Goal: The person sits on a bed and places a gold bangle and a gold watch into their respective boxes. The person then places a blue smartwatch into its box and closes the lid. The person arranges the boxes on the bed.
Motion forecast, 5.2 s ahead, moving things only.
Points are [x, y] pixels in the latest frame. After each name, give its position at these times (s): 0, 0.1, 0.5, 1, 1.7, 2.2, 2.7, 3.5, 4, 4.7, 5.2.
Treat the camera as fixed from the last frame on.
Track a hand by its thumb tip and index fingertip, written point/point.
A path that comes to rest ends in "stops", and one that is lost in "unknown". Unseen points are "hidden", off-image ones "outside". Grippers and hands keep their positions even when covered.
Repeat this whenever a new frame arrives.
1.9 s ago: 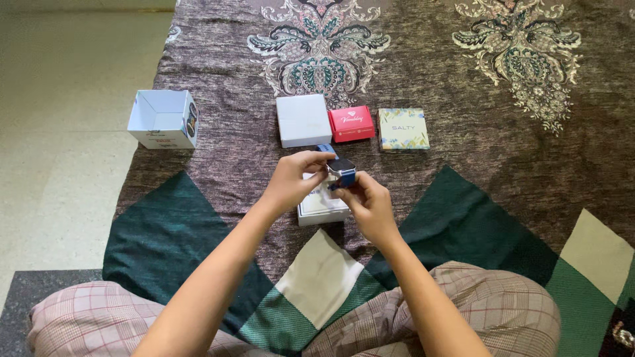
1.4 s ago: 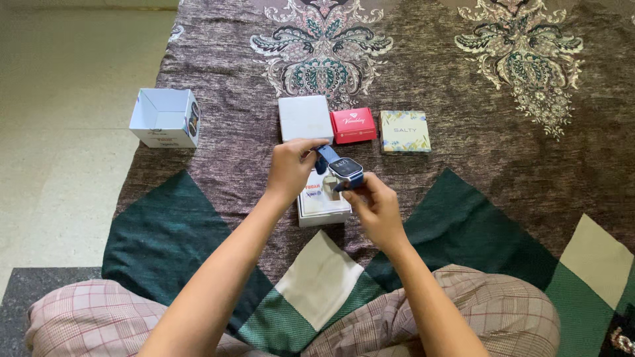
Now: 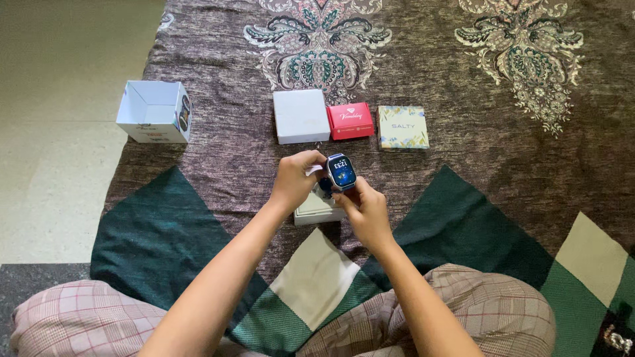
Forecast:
blue smartwatch: [341, 172] [341, 175] [340, 176] [335, 176] [335, 180] [331, 180] [331, 185] stops
left hand: [325, 173]/[325, 162] [325, 173]/[326, 163] [324, 174]/[326, 162] [320, 173]/[325, 160] [322, 176]/[328, 162] [317, 178]/[332, 160] [318, 182]/[331, 166] [333, 207]/[326, 171] stops

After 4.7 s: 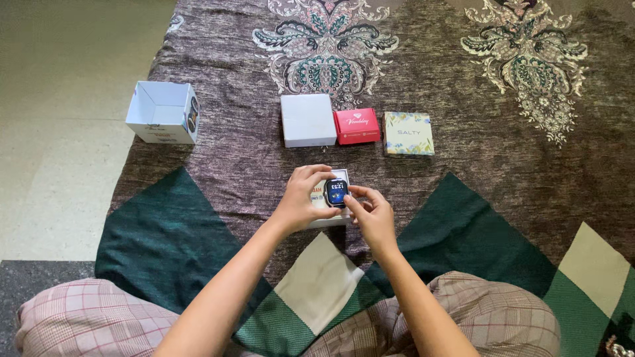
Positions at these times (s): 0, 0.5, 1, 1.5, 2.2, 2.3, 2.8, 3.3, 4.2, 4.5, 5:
left hand: [337, 212]/[332, 178] [339, 213]/[333, 178] [338, 213]/[332, 178] [339, 212]/[332, 178] [336, 211]/[331, 179] [336, 211]/[331, 179] [335, 212]/[333, 176] [332, 215]/[334, 179] [331, 209]/[334, 179] [330, 207]/[332, 175] [303, 180]/[306, 170]
right hand: [346, 199]/[349, 189] [347, 200]/[347, 191] [348, 200]/[348, 187] [348, 201]/[347, 187] [346, 200]/[346, 186] [345, 200]/[346, 186] [345, 201]/[346, 186] [343, 206]/[345, 188] [342, 203]/[347, 190] [354, 203]/[360, 188] [350, 224]/[348, 213]

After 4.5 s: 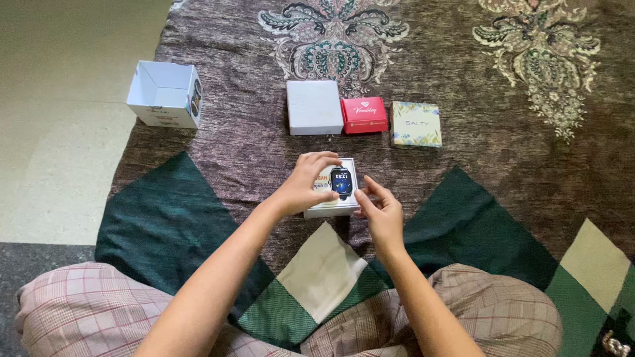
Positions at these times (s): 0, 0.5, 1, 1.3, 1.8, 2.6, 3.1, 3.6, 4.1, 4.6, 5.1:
blue smartwatch: [341, 181] [341, 181] [332, 175] [327, 175] [321, 185] [318, 189] [318, 186] [318, 187] [318, 186] [318, 193] [318, 193]
left hand: [334, 197]/[337, 165] [308, 169]/[311, 159] [303, 181]/[301, 146] [301, 187]/[306, 160] [311, 215]/[305, 175] [311, 219]/[319, 190] [308, 218]/[317, 193] [312, 217]/[309, 178] [312, 215]/[307, 178] [264, 164]/[244, 132] [229, 137]/[199, 96]
right hand: [359, 194]/[365, 179] [354, 214]/[352, 204] [349, 214]/[362, 196] [357, 205]/[367, 198] [349, 209]/[358, 180] [347, 205]/[340, 188] [331, 212]/[328, 189] [343, 204]/[346, 181] [342, 204]/[347, 178] [351, 194]/[370, 164] [322, 178]/[340, 143]

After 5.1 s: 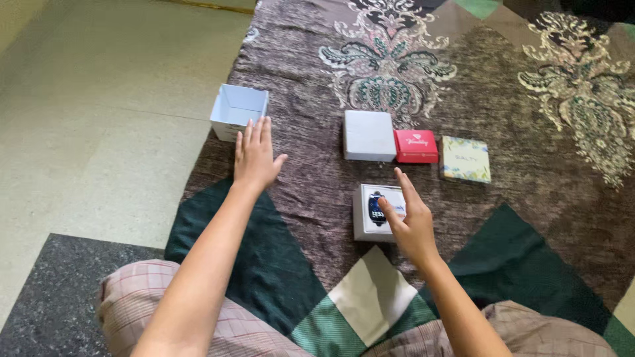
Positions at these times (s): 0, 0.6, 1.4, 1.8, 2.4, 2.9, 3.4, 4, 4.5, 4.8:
printed smartwatch box lid: [239, 111] [252, 117] [282, 150] [342, 154] [414, 180] [415, 196] [405, 208] [404, 209] stops
left hand: [285, 156]/[265, 117] [273, 150]/[262, 137] [286, 152]/[281, 153] [316, 150]/[313, 150] [372, 183]/[371, 169] [388, 189]/[367, 180] [380, 197]/[369, 211] [375, 198]/[371, 215] stops
right hand: [381, 201]/[399, 170] [345, 192]/[354, 170] [345, 187]/[353, 167] [371, 181]/[372, 165] [445, 188]/[436, 178] [435, 204]/[433, 182] [421, 207]/[418, 186] [418, 206]/[418, 186] [418, 209]/[415, 190] [417, 210]/[413, 193]

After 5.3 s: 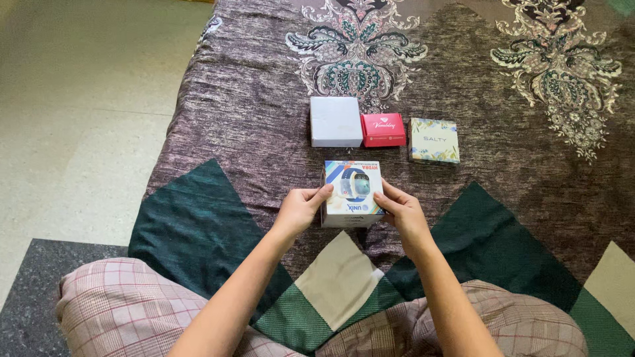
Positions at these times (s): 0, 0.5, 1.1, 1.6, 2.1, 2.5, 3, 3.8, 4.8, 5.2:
printed smartwatch box lid: [352, 192] [350, 194] [350, 196] [349, 197] [342, 192] [312, 177] [279, 146] [279, 116] stops
left hand: [332, 187]/[335, 200] [332, 192]/[335, 203] [332, 194]/[332, 202] [329, 196]/[323, 194] [322, 203]/[320, 196] [294, 186]/[296, 182] [262, 155]/[267, 157] [263, 120]/[265, 130] [309, 179]/[286, 144] [332, 200]/[316, 164]
right hand: [377, 194]/[375, 178] [373, 197]/[371, 182] [374, 201]/[372, 188] [378, 202]/[371, 200] [373, 205]/[365, 203] [344, 189]/[336, 187] [307, 156]/[302, 154] [296, 127]/[300, 134] [314, 179]/[337, 148] [336, 198]/[362, 166]

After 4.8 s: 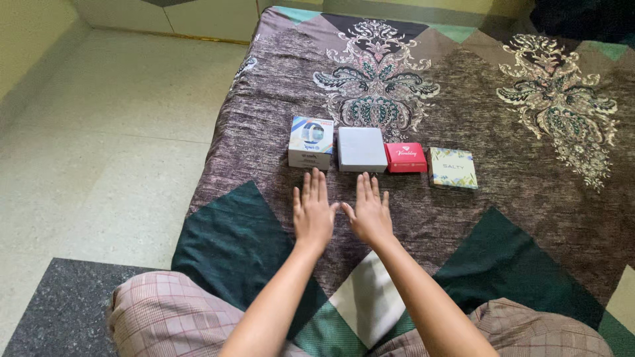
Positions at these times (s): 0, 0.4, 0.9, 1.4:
left hand: [338, 204]/[318, 171] [360, 223]/[346, 189] [386, 224]/[377, 192] [386, 221]/[376, 191]
right hand: [342, 204]/[364, 175] [363, 222]/[387, 192] [391, 224]/[417, 196] [393, 222]/[420, 197]

